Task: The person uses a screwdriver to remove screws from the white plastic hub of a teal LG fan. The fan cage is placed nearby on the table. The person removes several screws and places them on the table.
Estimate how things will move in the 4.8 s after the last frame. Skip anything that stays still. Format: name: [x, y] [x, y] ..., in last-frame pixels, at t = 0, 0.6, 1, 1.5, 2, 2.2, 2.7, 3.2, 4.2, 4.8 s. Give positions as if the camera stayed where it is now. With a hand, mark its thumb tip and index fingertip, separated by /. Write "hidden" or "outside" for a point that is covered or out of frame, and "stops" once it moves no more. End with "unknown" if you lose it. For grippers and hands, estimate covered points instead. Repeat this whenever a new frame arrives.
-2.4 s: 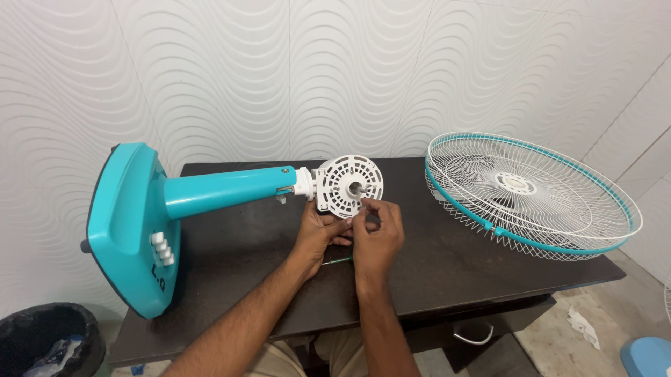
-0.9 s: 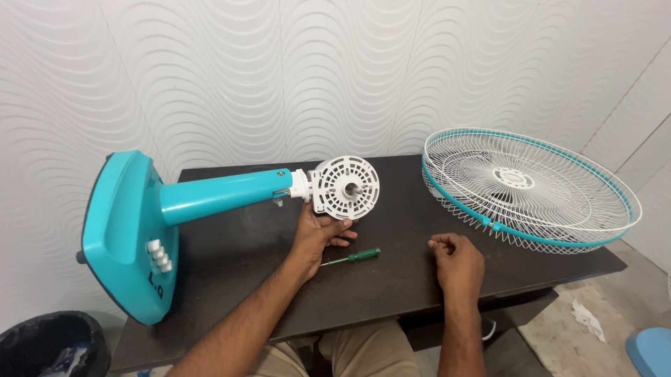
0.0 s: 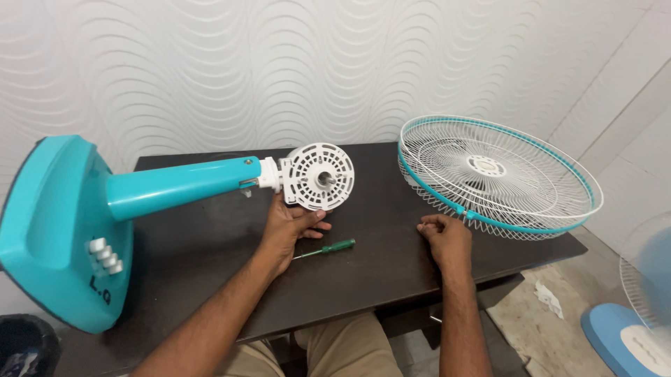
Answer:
green-handled screwdriver: [327, 249] [327, 249] [327, 249] [326, 255] [372, 200] [368, 195] [358, 195] [359, 196] [354, 188] [357, 190]
right hand: [421, 227]/[425, 220] [424, 228]/[431, 224] [362, 250]/[365, 232] [341, 258]/[347, 247] [393, 200]/[395, 188] [381, 201]/[387, 188] [364, 205]/[370, 193] [362, 204]/[368, 191] [362, 188]/[371, 181] [370, 193]/[377, 185]

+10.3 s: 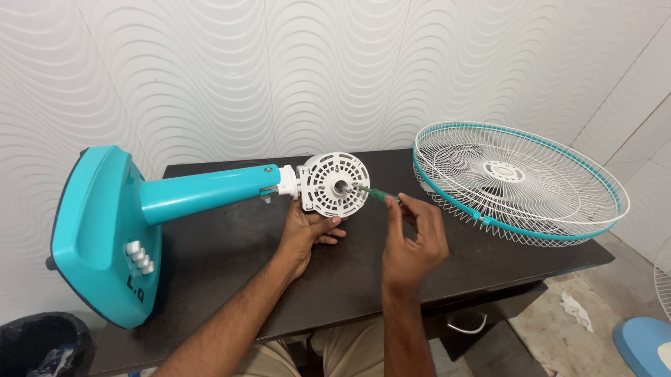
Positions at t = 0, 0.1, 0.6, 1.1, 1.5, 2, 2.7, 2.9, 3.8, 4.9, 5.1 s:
right hand: [390, 200]/[401, 196] [389, 202]/[399, 198] [389, 202]/[398, 199] [384, 202]/[389, 190] [389, 202]/[404, 186] [392, 200]/[397, 193] [388, 200]/[394, 183] [390, 201]/[396, 184] [400, 202]/[408, 189] [380, 192]/[398, 176] [377, 192]/[384, 180]

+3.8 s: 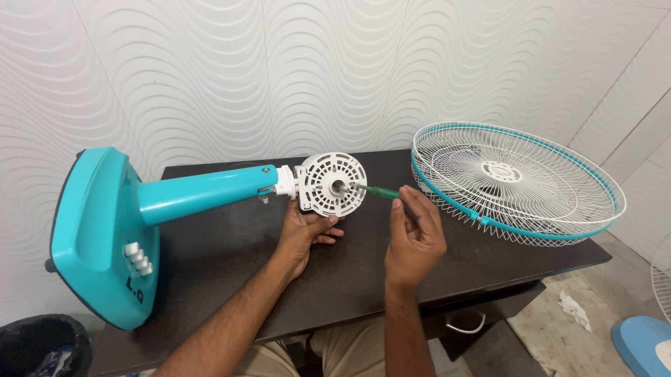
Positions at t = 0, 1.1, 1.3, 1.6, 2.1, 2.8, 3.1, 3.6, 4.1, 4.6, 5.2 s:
green-handled screwdriver: [379, 192] [368, 187] [366, 187] [373, 187] [367, 183] [375, 185] [373, 187] [374, 183] [372, 186] stops
right hand: [397, 202]/[405, 188] [377, 192]/[395, 176] [375, 191]/[382, 180] [386, 195]/[388, 180] [379, 177]/[387, 166] [391, 194]/[398, 176] [386, 189]/[393, 180] [389, 188]/[393, 174] [387, 193]/[403, 173] [385, 193]/[391, 185] [388, 195]/[397, 184]

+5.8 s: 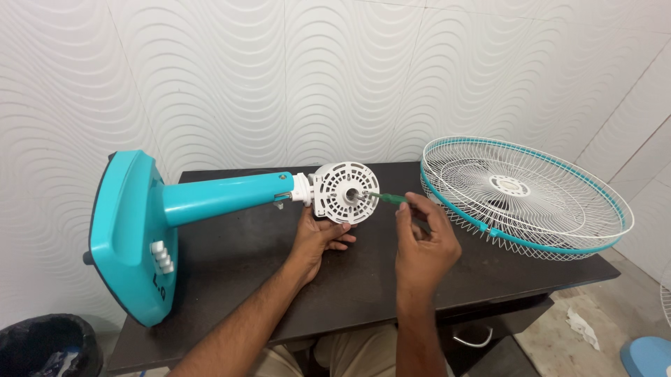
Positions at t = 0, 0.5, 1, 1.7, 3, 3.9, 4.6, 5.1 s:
green-handled screwdriver: [387, 198] [388, 200] [385, 198] [385, 201] [384, 282] stops
right hand: [405, 206]/[412, 194] [403, 207]/[411, 192] [398, 203]/[401, 193] [394, 206]/[405, 191] [382, 199]/[391, 187] [363, 198]/[372, 188] [365, 198]/[373, 185] [365, 197]/[366, 189]

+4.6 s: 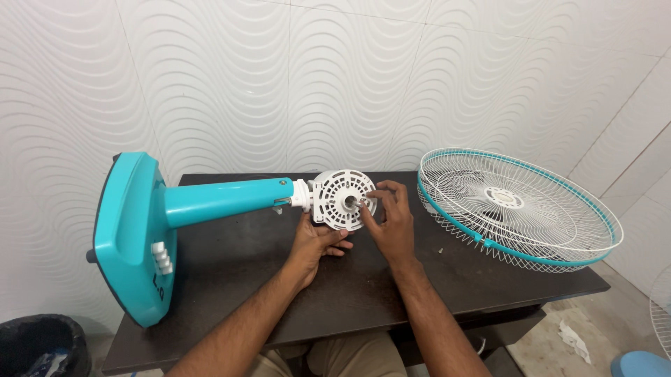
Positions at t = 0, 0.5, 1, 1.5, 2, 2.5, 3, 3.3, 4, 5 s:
small metal screw: [364, 199] [361, 199] [364, 198] [363, 199] [361, 200] [362, 200] [366, 197] [384, 205] [457, 253] [445, 260]
right hand: [362, 207]/[370, 194] [362, 205]/[363, 197] [361, 205]/[370, 191] [362, 204]/[366, 196] [360, 210]/[363, 195] [363, 205]/[364, 197] [370, 201]/[369, 195] [388, 207]/[386, 198] [459, 253]/[452, 253] [445, 262]/[447, 258]

